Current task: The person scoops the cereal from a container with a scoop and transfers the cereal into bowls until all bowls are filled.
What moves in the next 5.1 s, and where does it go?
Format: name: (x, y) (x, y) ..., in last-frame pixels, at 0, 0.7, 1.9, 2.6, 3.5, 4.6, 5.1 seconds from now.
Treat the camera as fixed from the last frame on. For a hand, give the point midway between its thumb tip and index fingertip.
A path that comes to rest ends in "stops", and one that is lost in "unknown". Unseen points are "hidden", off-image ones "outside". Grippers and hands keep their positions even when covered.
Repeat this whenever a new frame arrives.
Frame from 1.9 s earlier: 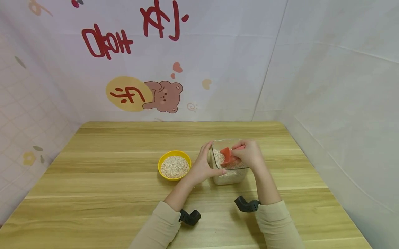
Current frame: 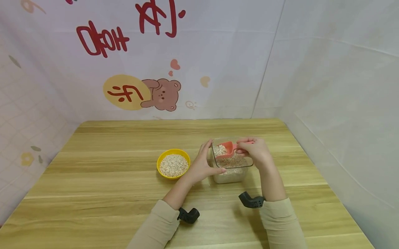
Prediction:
pink plastic scoop: (229, 148) (232, 147) (231, 143) (222, 144) (204, 148) (189, 149) (187, 148)
left hand: (220, 153) (220, 154) (215, 151) (199, 152) (174, 158) (168, 164) (168, 164)
right hand: (238, 144) (242, 143) (242, 141) (233, 143) (214, 145) (197, 144) (194, 144)

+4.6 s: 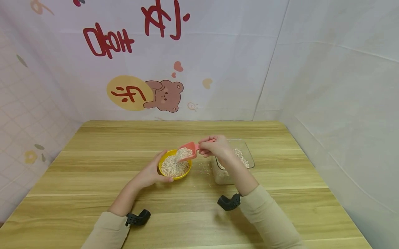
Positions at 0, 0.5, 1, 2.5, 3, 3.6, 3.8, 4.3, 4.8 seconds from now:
pink plastic scoop: (191, 150) (189, 149) (190, 149) (197, 151) (204, 149) (218, 144) (222, 143) (234, 142) (241, 143)
left hand: (170, 165) (170, 165) (170, 165) (171, 162) (172, 159) (181, 159) (185, 160) (195, 159) (207, 159)
right hand: (199, 145) (196, 145) (196, 144) (206, 148) (215, 146) (229, 142) (234, 142) (245, 141) (251, 140)

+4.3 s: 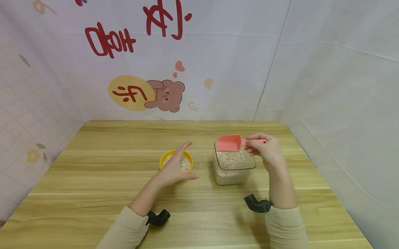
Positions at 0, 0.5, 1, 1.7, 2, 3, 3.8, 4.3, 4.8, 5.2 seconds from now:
pink plastic scoop: (235, 142) (242, 143) (243, 148) (241, 152) (239, 152) (231, 154) (226, 153) stops
left hand: (196, 159) (208, 159) (214, 160) (222, 156) stops
right hand: (246, 141) (252, 141) (254, 143) (248, 148) (246, 149) (235, 150) (231, 149) (232, 148) (233, 148) (236, 147)

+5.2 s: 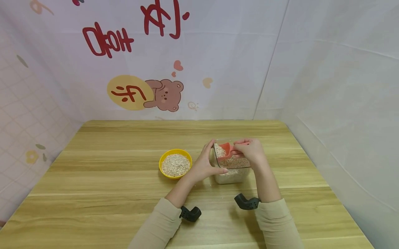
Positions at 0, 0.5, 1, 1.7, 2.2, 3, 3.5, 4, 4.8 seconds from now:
pink plastic scoop: (227, 149) (228, 149) (230, 149) (234, 146) (236, 145) (233, 143) (228, 143) (219, 145) (205, 147)
right hand: (235, 145) (238, 144) (240, 144) (244, 143) (246, 142) (245, 141) (239, 142) (230, 143) (216, 145)

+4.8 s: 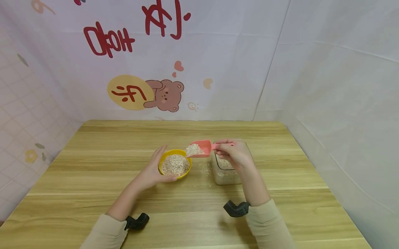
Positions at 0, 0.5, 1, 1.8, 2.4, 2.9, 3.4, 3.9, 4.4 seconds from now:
pink plastic scoop: (205, 148) (198, 149) (193, 149) (188, 148) (191, 146) (192, 146) (197, 145) (204, 146) (217, 145)
right hand: (216, 145) (209, 145) (203, 145) (194, 143) (195, 142) (199, 143) (207, 142) (216, 144) (229, 143)

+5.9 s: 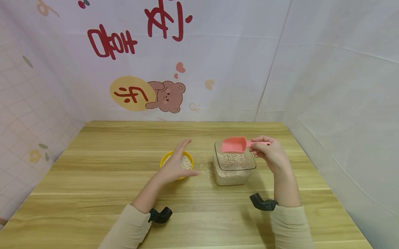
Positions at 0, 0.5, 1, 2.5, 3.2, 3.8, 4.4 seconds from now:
pink plastic scoop: (240, 145) (240, 147) (239, 150) (231, 152) (226, 153) (227, 152) (230, 150)
left hand: (196, 156) (210, 157) (217, 157) (223, 155) stops
right hand: (252, 143) (251, 145) (249, 147) (239, 149) (232, 149) (233, 148) (240, 146)

